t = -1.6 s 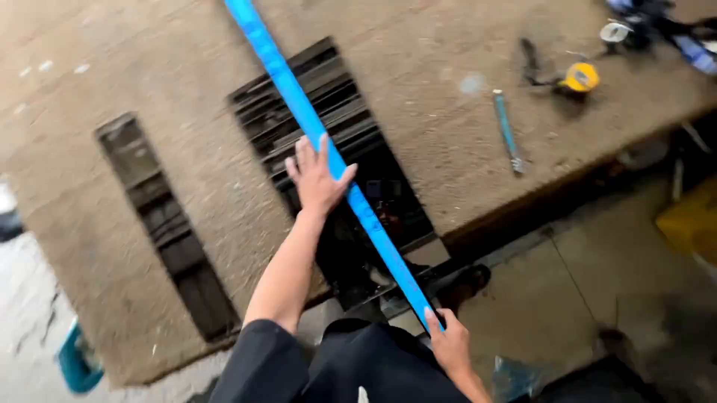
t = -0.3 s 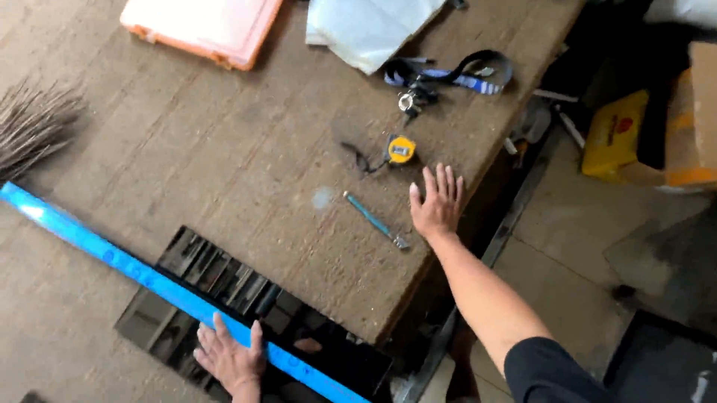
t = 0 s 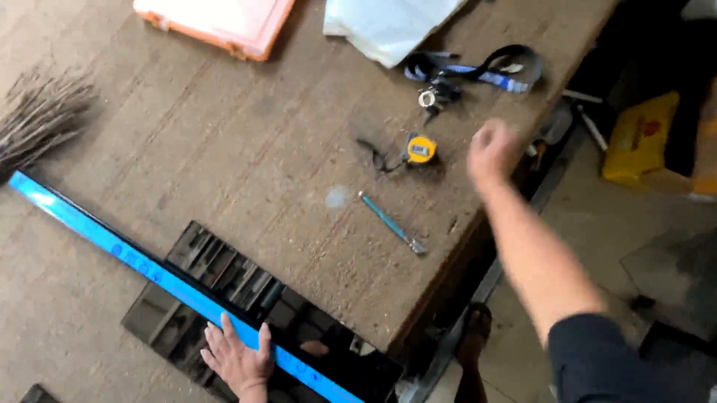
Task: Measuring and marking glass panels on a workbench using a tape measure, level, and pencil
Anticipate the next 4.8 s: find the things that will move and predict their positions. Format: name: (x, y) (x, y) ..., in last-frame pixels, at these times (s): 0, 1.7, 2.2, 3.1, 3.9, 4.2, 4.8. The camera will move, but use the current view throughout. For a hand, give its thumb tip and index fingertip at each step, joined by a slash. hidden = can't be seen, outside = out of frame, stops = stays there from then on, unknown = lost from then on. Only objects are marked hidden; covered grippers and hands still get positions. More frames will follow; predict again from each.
long blue straightedge: (207, 307) (282, 316) (308, 365) (308, 365) (310, 379) (313, 381) (319, 388)
left hand: (266, 328)/(221, 317) (277, 316)/(229, 308) outside (417, 400)/(408, 352) (294, 345)/(243, 323) stops
right hand: (485, 129)/(484, 129) (585, 287)/(569, 264) outside outside outside stops

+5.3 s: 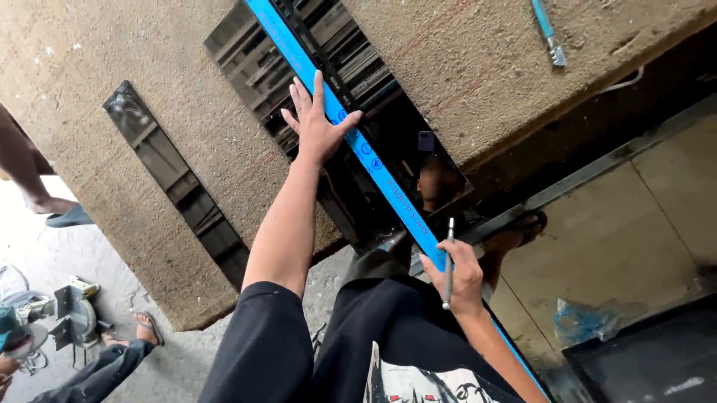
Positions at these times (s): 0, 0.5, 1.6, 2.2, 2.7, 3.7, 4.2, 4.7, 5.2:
long blue straightedge: (376, 165) (376, 166) (365, 159) (365, 159) (359, 149) (350, 128) (351, 129) (359, 143) (380, 172)
gray metal glass cutter: (449, 263) (449, 264) (484, 233) (493, 238) (476, 260) (450, 268) stops
left hand: (360, 113)/(318, 72) (361, 117)/(317, 73) (520, 284)/(520, 267) (512, 289)/(520, 257) (337, 93)/(295, 71) (338, 92)/(304, 69) (337, 93)/(303, 70) (338, 94)/(303, 71) (360, 145)/(304, 74)
right hand: (423, 257)/(439, 247) (423, 258)/(440, 247) (477, 235)/(471, 223) (482, 242)/(481, 217) (452, 251)/(461, 236) (428, 263)/(438, 251) stops

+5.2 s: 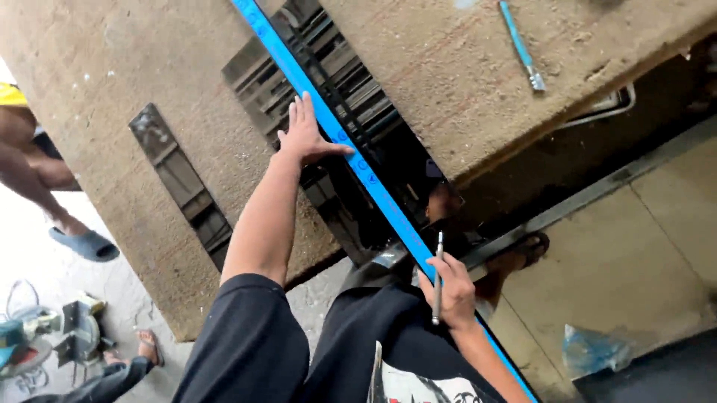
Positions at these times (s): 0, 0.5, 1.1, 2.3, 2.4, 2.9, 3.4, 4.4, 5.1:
long blue straightedge: (372, 181) (371, 182) (367, 185) (230, 108) (222, 105) (218, 94) (200, 91) (240, 121) (320, 177)
gray metal glass cutter: (438, 279) (470, 273) (457, 260) (316, 38) (310, 27) (307, 14) (309, 7) (365, 98) (515, 307)
left hand: (354, 157)/(305, 94) (354, 158)/(304, 96) (355, 157)/(304, 97) (293, 128)/(284, 91) (292, 128)/(283, 91) (297, 130)/(289, 93) (292, 134)/(284, 92) (302, 128)/(293, 94) (350, 153)/(297, 88)
right hand: (421, 271)/(429, 261) (469, 269)/(465, 255) (427, 245)/(435, 240) (283, 41)/(287, 33) (272, 29)/(273, 20) (270, 16)/(269, 12) (280, 12)/(278, 14) (332, 97)/(333, 99) (484, 295)/(479, 289)

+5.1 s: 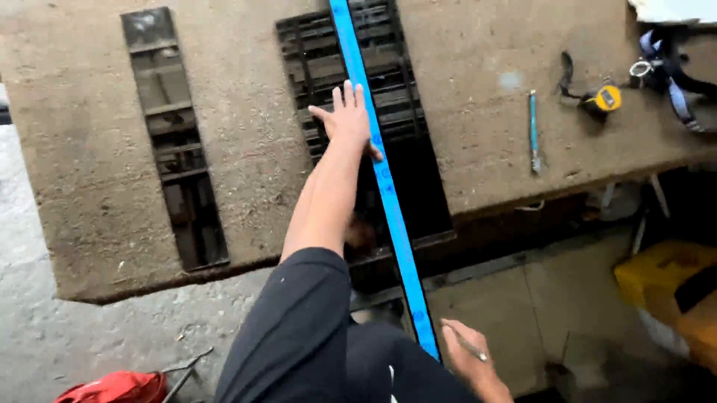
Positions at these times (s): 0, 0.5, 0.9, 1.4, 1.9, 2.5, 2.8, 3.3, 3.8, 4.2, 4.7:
long blue straightedge: (384, 177) (377, 175) (377, 175) (378, 148) (575, 167) (625, 158) (665, 146) (590, 213) stops
gray metal glass cutter: (467, 345) (457, 270) (443, 291) (421, 272) (489, 220) (569, 157) (578, 138) (541, 94) stops
teal-handled glass cutter: (534, 132) (534, 132) (534, 132) (534, 132) (534, 132) (534, 132) (534, 132) (535, 118) (520, 206) (451, 259) (451, 247)
left hand: (382, 164)/(357, 84) (469, 252)/(439, 263) (450, 279)/(428, 281) (361, 221)/(354, 237) (419, 230)/(421, 226) (454, 224)/(445, 230) (461, 236)/(454, 241) (413, 290)/(406, 297) (368, 272)/(368, 271) (340, 249)/(322, 248) (342, 245)/(327, 247)
right hand: (448, 329)/(440, 322) (457, 289)/(449, 279) (443, 311)/(442, 313) (406, 294)/(429, 276) (530, 245)/(548, 245) (559, 172)/(585, 171) (591, 165)/(599, 143) (517, 145)/(534, 124) (525, 233)/(510, 198) (480, 246)/(465, 250) (472, 238)/(454, 241)

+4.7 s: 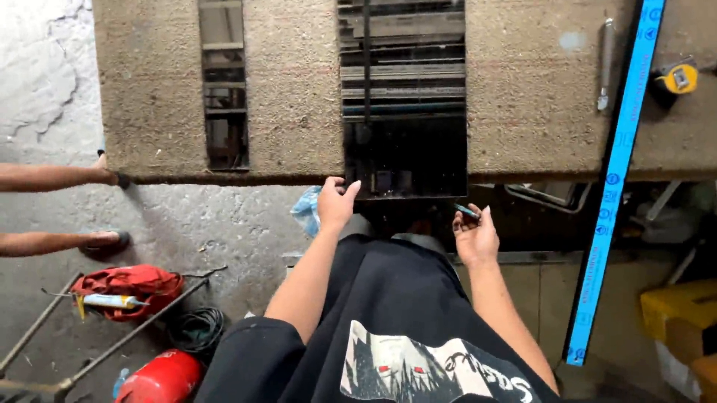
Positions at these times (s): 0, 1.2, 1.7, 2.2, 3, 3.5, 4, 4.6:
teal-handled glass cutter: (465, 210) (461, 210) (460, 209) (460, 211) (459, 209) (540, 168) (571, 139) (571, 139)
wide dark glass panel: (403, 84) (405, 101) (405, 110) (405, 105) (404, 107) (405, 88) (398, 97) (403, 82)
left hand: (358, 184)/(344, 184) (393, 231)/(394, 214) (373, 197)/(359, 174) (373, 198)/(358, 174) (373, 200)/(358, 174) (357, 181)/(358, 186) (359, 208)/(349, 211) (426, 197)/(447, 196)
right hand: (489, 206)/(470, 206) (491, 207)/(473, 208) (487, 207)/(469, 207) (489, 208)/(471, 209) (489, 207)/(469, 207) (577, 94)/(572, 113) (470, 198)/(445, 194) (464, 202)/(442, 200)

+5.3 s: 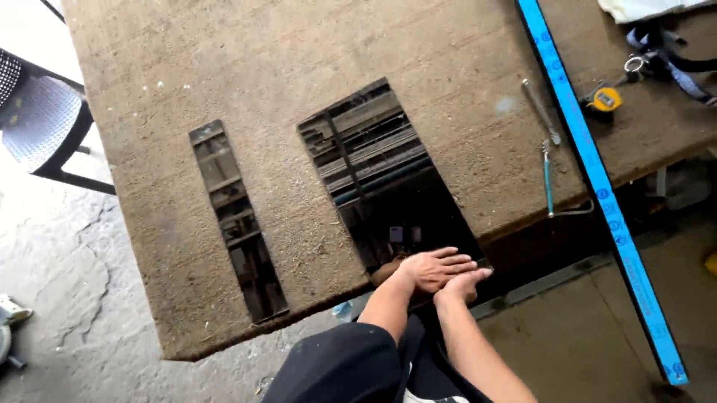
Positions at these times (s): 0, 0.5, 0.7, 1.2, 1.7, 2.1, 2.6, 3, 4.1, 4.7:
wide dark glass panel: (392, 190) (393, 188) (392, 187) (396, 183) (397, 189) (396, 184) (391, 189) (364, 218) stops
narrow dark glass strip: hidden hidden hidden hidden hidden hidden hidden (430, 186) (257, 230) (251, 235)
left hand: (445, 282)/(470, 274) (447, 286)/(471, 277) (446, 285)/(471, 278) (451, 287)/(475, 279) (449, 285)/(475, 277) (450, 285)/(476, 277) (450, 291)/(474, 282) (439, 218)/(420, 211) (264, 269)/(265, 261) (249, 265)/(248, 262)
right hand: (482, 262)/(459, 265) (486, 267)/(462, 273) (485, 272)/(460, 278) (492, 273)/(466, 280) (491, 273)/(467, 283) (491, 270)/(467, 282) (486, 269)/(467, 275) (492, 271)/(488, 279) (515, 334)/(524, 297) (528, 356)/(546, 338)

